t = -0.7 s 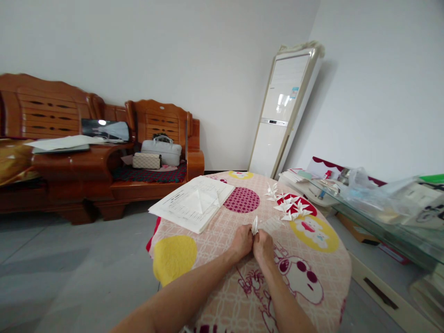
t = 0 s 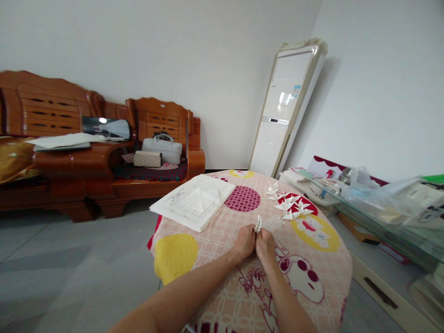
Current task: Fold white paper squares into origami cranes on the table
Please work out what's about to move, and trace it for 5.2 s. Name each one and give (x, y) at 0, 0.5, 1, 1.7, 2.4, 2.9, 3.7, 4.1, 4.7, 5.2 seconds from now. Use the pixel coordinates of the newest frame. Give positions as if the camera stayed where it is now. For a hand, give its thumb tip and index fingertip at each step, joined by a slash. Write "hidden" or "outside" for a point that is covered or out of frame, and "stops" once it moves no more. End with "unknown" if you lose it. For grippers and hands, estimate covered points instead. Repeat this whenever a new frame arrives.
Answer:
left hand: (253, 230)/(257, 235) (252, 230)/(259, 233) (245, 222)/(249, 219) (249, 225)/(253, 223) (249, 234)/(250, 234) (248, 235)/(250, 233) (249, 235)/(252, 234) (249, 237)/(252, 237) (248, 232)/(250, 233) (246, 232)/(250, 229)
right hand: (261, 231)/(253, 236) (261, 232)/(255, 236) (266, 232)/(262, 232) (262, 233)/(259, 225) (261, 235)/(260, 239) stops

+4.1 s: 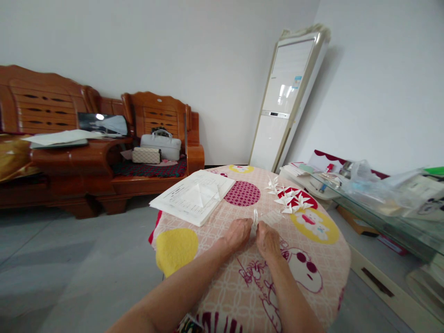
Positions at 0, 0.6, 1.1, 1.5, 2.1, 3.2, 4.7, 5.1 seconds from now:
left hand: (249, 231)/(251, 231) (247, 226)/(249, 227) (245, 226)/(250, 223) (241, 224)/(249, 215) (237, 218)/(244, 214) (255, 224)/(254, 224) (258, 224)/(257, 227) (255, 222)/(255, 223)
right hand: (260, 228)/(258, 230) (260, 227)/(256, 231) (262, 226)/(257, 231) (267, 230)/(261, 216) (265, 227)/(261, 227) (261, 225)/(259, 230) (261, 223)/(257, 224) (261, 222)/(258, 226)

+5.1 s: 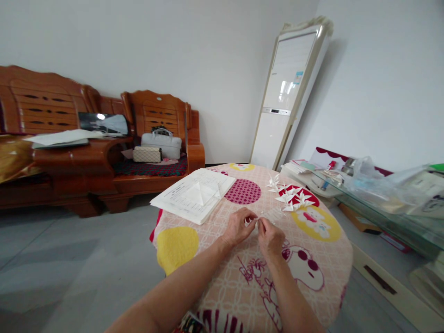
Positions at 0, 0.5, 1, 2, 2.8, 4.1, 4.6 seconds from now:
right hand: (261, 220)/(258, 224) (260, 222)/(258, 226) (260, 222)/(257, 226) (259, 221)/(262, 213) (262, 221)/(258, 222) stops

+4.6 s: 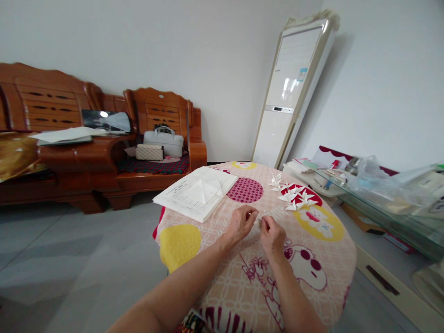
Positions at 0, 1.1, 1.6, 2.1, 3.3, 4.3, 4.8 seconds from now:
white origami crane: (259, 221) (261, 219) (262, 218) (261, 217) (259, 219) (309, 216) (308, 216)
left hand: (254, 215)/(257, 218) (256, 224)/(258, 222) (261, 225)/(257, 227) (257, 218)/(255, 219) (256, 216)/(258, 214) (254, 219)/(260, 219) (253, 218)/(260, 219)
right hand: (265, 220)/(260, 223) (269, 216)/(266, 220) (268, 216)/(266, 220) (269, 217)/(266, 222) (271, 219)/(268, 221) (316, 214)/(316, 214) (317, 215)/(314, 212)

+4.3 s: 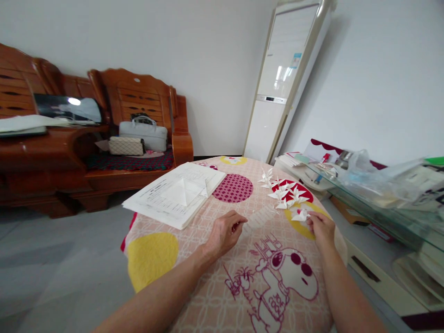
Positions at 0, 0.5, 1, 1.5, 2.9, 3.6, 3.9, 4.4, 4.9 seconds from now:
white paper square: (178, 193) (178, 193) (178, 193) (178, 193) (178, 193) (178, 189) (178, 188) (182, 185) (247, 189)
left hand: (240, 225)/(248, 223) (240, 224)/(248, 224) (240, 224)/(247, 224) (241, 224)/(248, 224) (232, 224)/(239, 222) (191, 203)/(189, 201) (190, 202)/(188, 199) (182, 194)/(185, 197) (249, 202)/(246, 206)
right hand: (308, 213)/(307, 213) (308, 215)/(306, 211) (306, 217)/(303, 212) (307, 211)/(306, 211) (277, 230)/(277, 235) (275, 231)/(274, 235) (274, 231)/(274, 236) (275, 232)/(274, 235) (252, 198)/(245, 197)

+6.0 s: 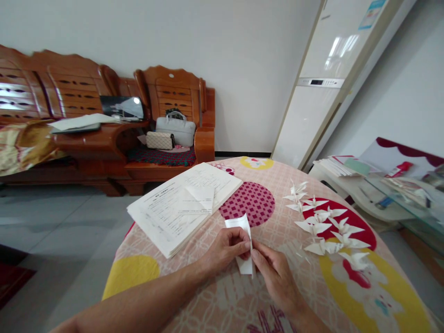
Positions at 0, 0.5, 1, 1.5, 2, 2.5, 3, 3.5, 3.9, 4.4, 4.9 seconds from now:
white paper square: (241, 241) (243, 245) (244, 244) (248, 239) (254, 240) (254, 241) (249, 235) stops
left hand: (253, 245)/(248, 248) (252, 246)/(247, 249) (254, 245)/(251, 243) (257, 246)/(259, 237) (261, 242)/(263, 234) (266, 252)/(264, 238) (264, 261)/(268, 242) (266, 261)/(268, 244) (266, 262)/(268, 244) (266, 260)/(267, 243) (266, 257)/(266, 245)
right hand: (253, 251)/(242, 243) (258, 248)/(244, 256) (259, 250)/(249, 253) (268, 246)/(259, 247) (271, 250)/(261, 246) (273, 250)/(264, 245) (274, 250)/(266, 249) (274, 251)/(266, 248) (275, 251)/(267, 249) (274, 252)/(267, 250) (271, 254)/(266, 248)

